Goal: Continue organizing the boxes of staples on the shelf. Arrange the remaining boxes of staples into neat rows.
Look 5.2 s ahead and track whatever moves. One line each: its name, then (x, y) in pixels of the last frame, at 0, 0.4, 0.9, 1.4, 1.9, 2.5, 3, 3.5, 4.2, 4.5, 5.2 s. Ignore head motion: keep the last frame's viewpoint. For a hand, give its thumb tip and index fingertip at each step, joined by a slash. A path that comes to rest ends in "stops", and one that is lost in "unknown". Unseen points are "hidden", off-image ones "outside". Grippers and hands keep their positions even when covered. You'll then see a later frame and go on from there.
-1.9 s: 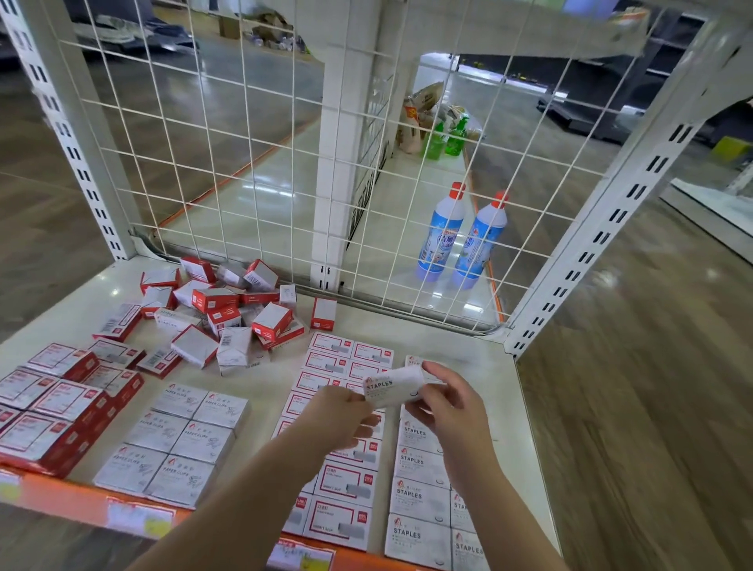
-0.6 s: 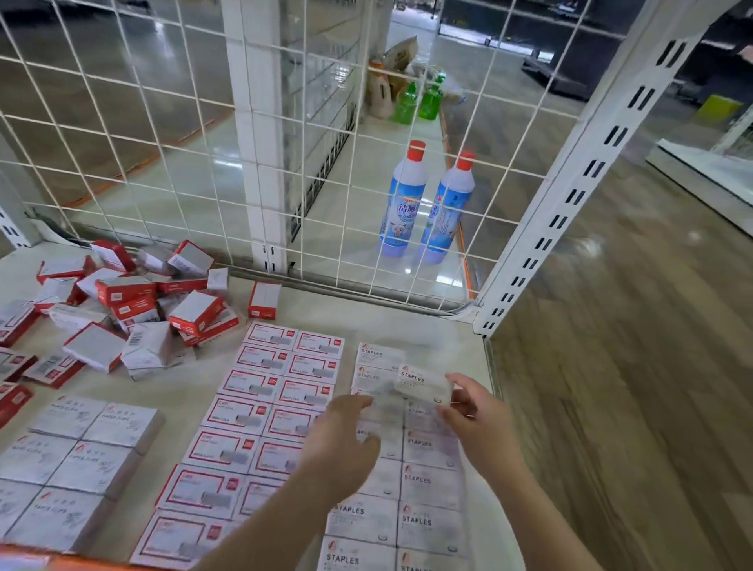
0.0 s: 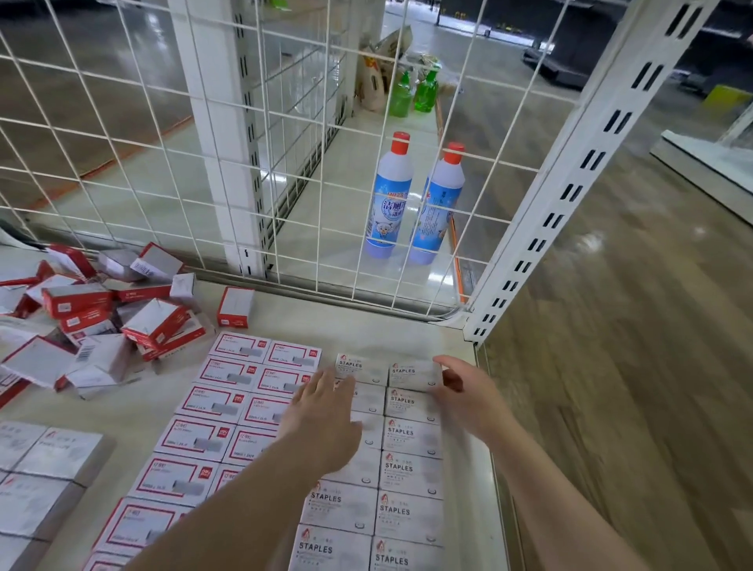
white staples box: (414, 374) (409, 373) (409, 373) (408, 374) (411, 374) (411, 377) (410, 376) (399, 376) stops
left hand: (360, 408)/(351, 357) (360, 407)/(354, 362) (364, 405)/(354, 373) (361, 407)/(351, 372) (359, 400)/(353, 367) (359, 404)/(357, 367) (351, 407)/(350, 361) (280, 399)/(294, 359) outside outside/(30, 409) (22, 423)/(51, 413)
right hand: (440, 392)/(421, 382) (428, 392)/(434, 395) (424, 384)/(422, 354) (422, 385)/(422, 355) (426, 386)/(428, 369) (426, 392)/(430, 362) (432, 393)/(432, 362) (384, 388)/(383, 353) (158, 388)/(177, 354) (141, 357)/(157, 324) (143, 335)/(167, 292)

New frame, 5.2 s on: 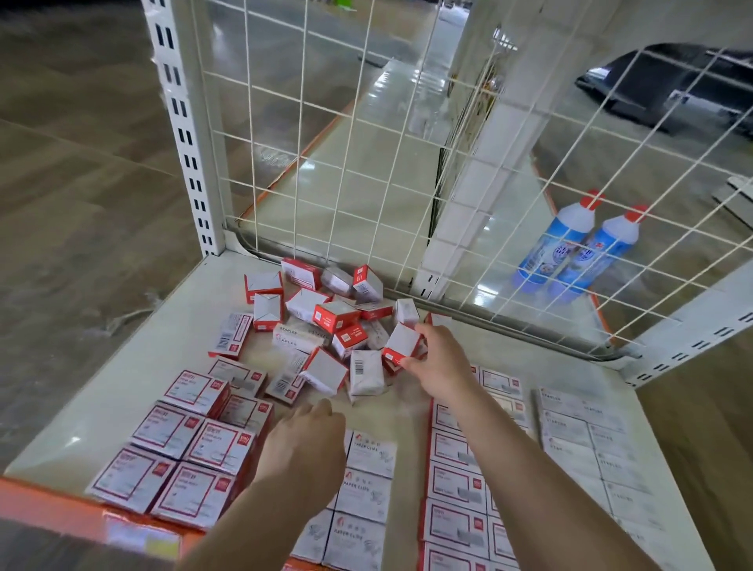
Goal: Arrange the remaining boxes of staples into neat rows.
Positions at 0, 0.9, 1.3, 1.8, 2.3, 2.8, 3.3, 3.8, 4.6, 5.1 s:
red and white paper clip box: (401, 345) (412, 424) (423, 440) (396, 404) (394, 445) (405, 403) (403, 412) (403, 408) (329, 385) (305, 361)
left hand: (341, 425)/(346, 417) (396, 427)/(399, 372) (418, 445)/(418, 404) (373, 394)/(372, 407) (372, 432)/(375, 442) (383, 414)/(391, 418) (364, 417)/(378, 410) (371, 412)/(377, 402) (233, 375)/(242, 343) (245, 392)/(263, 358)
right hand: (398, 355)/(406, 317) (417, 411)/(421, 394) (427, 415)/(426, 430) (416, 446)/(413, 409) (406, 423)/(397, 399) (417, 412)/(418, 388) (411, 444)/(410, 398) (409, 433)/(418, 399) (334, 401)/(343, 368) (308, 375)/(316, 352)

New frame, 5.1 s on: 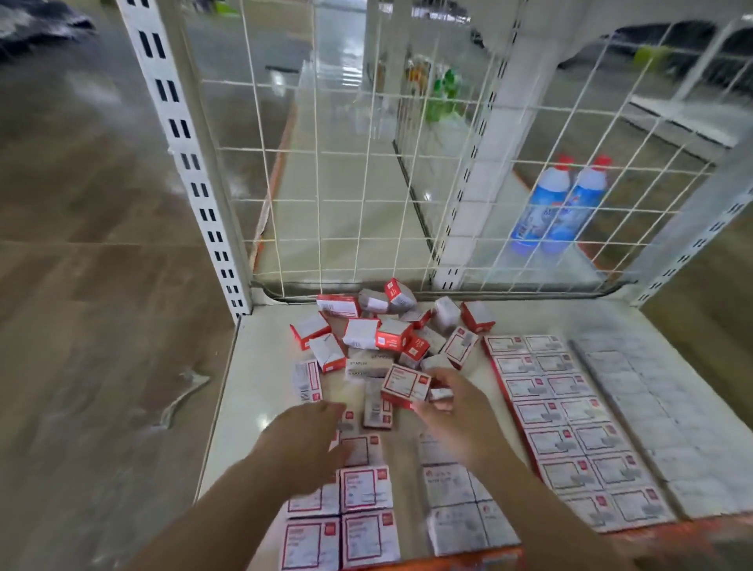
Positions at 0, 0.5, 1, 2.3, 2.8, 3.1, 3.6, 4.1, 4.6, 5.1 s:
red and white paper clip box: (406, 386) (410, 401) (420, 402) (370, 399) (366, 392) (355, 405) (358, 387) (329, 410) (328, 412) (312, 420)
flat red and white staples box: (345, 420) (320, 412) hidden (326, 409) (323, 400) (314, 402) (323, 383) stops
left hand: (360, 433)/(353, 396) (369, 440)/(367, 395) (363, 416)/(360, 404) (344, 414)/(322, 383) (330, 405)/(316, 376) (308, 405)/(301, 383) (323, 395)/(316, 373) (305, 394)/(304, 381) (312, 399)/(316, 386) (304, 402)/(305, 391)
right hand: (412, 398)/(416, 375) (418, 410)/(423, 388) (426, 414)/(431, 391) (374, 405)/(378, 380) (370, 400)/(377, 373) (361, 411)/(362, 379) (364, 388)/(367, 370) (339, 410)/(337, 381) (354, 396)/(339, 386) (342, 404)/(324, 401)

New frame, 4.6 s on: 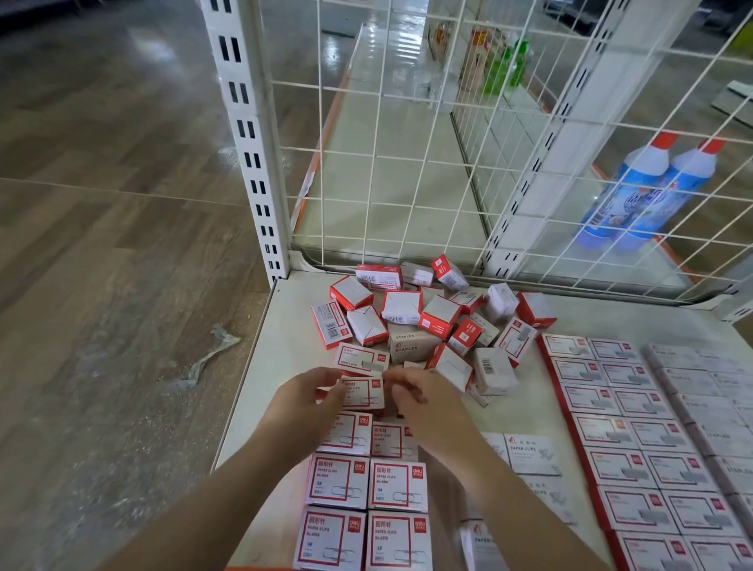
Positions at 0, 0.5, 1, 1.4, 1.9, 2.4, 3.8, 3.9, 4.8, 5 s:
red and white paper clip box: (361, 393) (343, 400) stops
red and white paper clip box: (449, 367) (449, 367) (449, 367) (449, 367) (449, 367) (449, 367) (452, 386) (441, 389) (435, 422) (446, 388)
left hand: (345, 376)/(350, 363) (336, 378)/(337, 366) (342, 379)/(342, 365) (338, 379)/(338, 364) (339, 382)/(336, 365) (371, 375)/(370, 350) (394, 379)/(401, 365) (403, 376)/(418, 382) (414, 386)/(416, 378) (411, 392)/(423, 392)
right hand: (391, 379)/(375, 367) (377, 386)/(358, 380) (375, 377)/(357, 374) (357, 398)/(350, 380) (375, 393)/(369, 371) (472, 397)/(458, 381) (456, 410)/(464, 369) (446, 415)/(453, 372) (443, 411)/(436, 382) (451, 391)/(457, 373)

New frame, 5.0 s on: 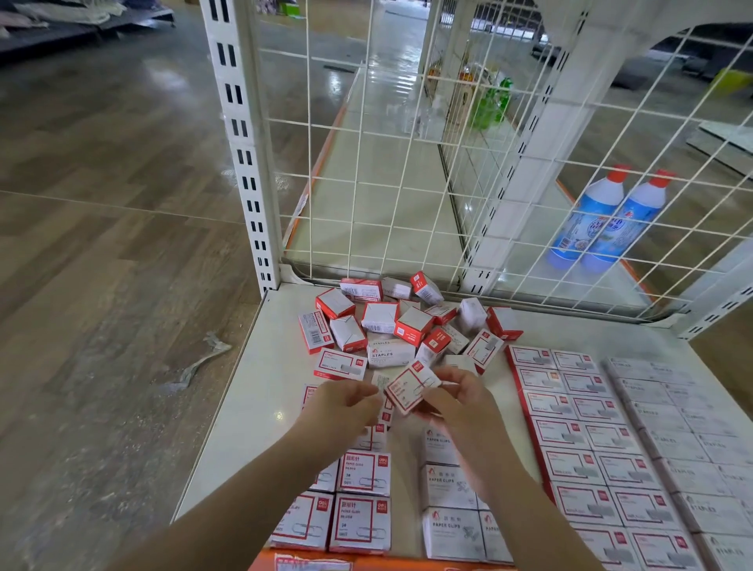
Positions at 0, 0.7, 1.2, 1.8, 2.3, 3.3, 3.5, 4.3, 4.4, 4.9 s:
red and white paper clip box: (412, 386) (369, 427) (367, 426) (400, 392) (401, 388) (392, 375) (376, 377) (356, 370) (355, 365) (333, 366)
left hand: (380, 388)/(391, 390) (366, 372)/(374, 364) (351, 378)/(362, 373) (368, 384)/(374, 381) (380, 380)/(386, 381) (351, 369)/(353, 356) (305, 362)/(310, 349) (300, 366)/(306, 365) (300, 368)/(306, 368) (299, 366)/(309, 371)
right hand: (416, 389)/(422, 373) (400, 408)/(396, 386) (389, 410)/(378, 402) (418, 387)/(407, 376) (420, 379)/(411, 366) (401, 392)/(403, 360) (382, 391)/(384, 366) (362, 376)/(367, 354) (360, 370)/(365, 348) (341, 373)/(339, 350)

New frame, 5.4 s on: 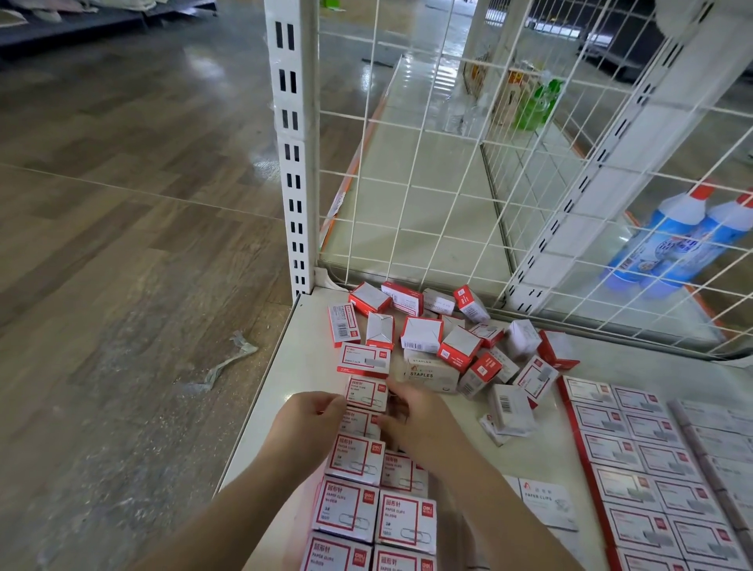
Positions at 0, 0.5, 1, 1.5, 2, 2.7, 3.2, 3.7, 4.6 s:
flat red and white staples box: (415, 435) (415, 435) (415, 435) (415, 421) (414, 412) (450, 399) (462, 446) (443, 436) (461, 432)
left hand: (337, 384)/(345, 385) (333, 386)/(340, 391) (367, 387)/(368, 369) (391, 411)/(392, 402) (391, 411)/(389, 404) (381, 404)/(383, 382) (447, 429)/(447, 452) (424, 421)/(419, 450) (442, 446)/(442, 436)
right hand: (371, 409)/(363, 379) (369, 409)/(356, 385) (430, 396)/(422, 373) (426, 407)/(410, 396) (400, 418)/(413, 389) (452, 410)/(448, 383) (467, 469)/(461, 407) (473, 487)/(474, 454) (494, 467)/(490, 411)

